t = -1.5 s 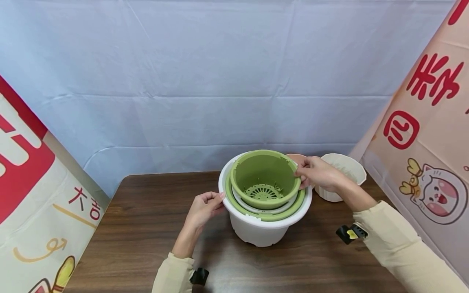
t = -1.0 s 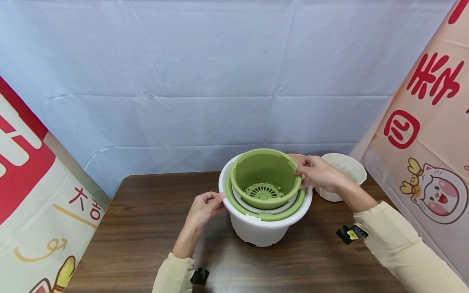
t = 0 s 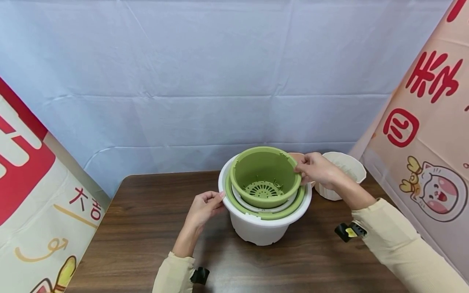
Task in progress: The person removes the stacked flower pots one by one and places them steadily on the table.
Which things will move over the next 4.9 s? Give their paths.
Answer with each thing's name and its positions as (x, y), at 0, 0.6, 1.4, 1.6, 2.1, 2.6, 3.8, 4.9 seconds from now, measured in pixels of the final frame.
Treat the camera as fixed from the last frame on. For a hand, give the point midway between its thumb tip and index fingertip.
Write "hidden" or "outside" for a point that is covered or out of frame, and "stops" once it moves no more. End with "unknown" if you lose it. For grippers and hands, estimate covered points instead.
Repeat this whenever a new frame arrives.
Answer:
small green plastic flower pot: (265, 178) (266, 178) (266, 178) (265, 178) (266, 177) (266, 174) (269, 166) (277, 158)
right hand: (301, 170) (302, 171) (301, 172) (300, 172) (301, 170) (302, 166) (307, 157) (318, 146)

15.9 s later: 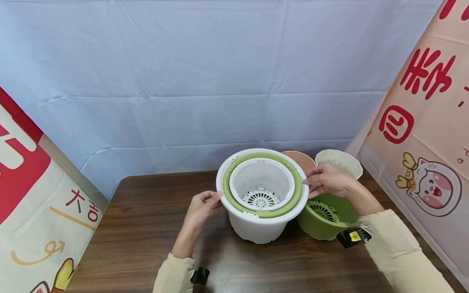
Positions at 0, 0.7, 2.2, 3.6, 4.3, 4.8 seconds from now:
left hand: (228, 195) (228, 194) (220, 184) (229, 182) (233, 184) (238, 183)

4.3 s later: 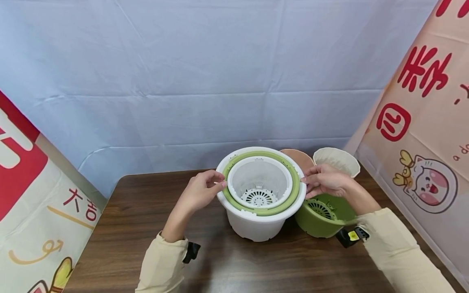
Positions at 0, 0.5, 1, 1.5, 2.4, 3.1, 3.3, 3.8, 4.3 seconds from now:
left hand: (231, 182) (235, 181) (240, 183) (240, 185) (234, 188) (234, 192) stops

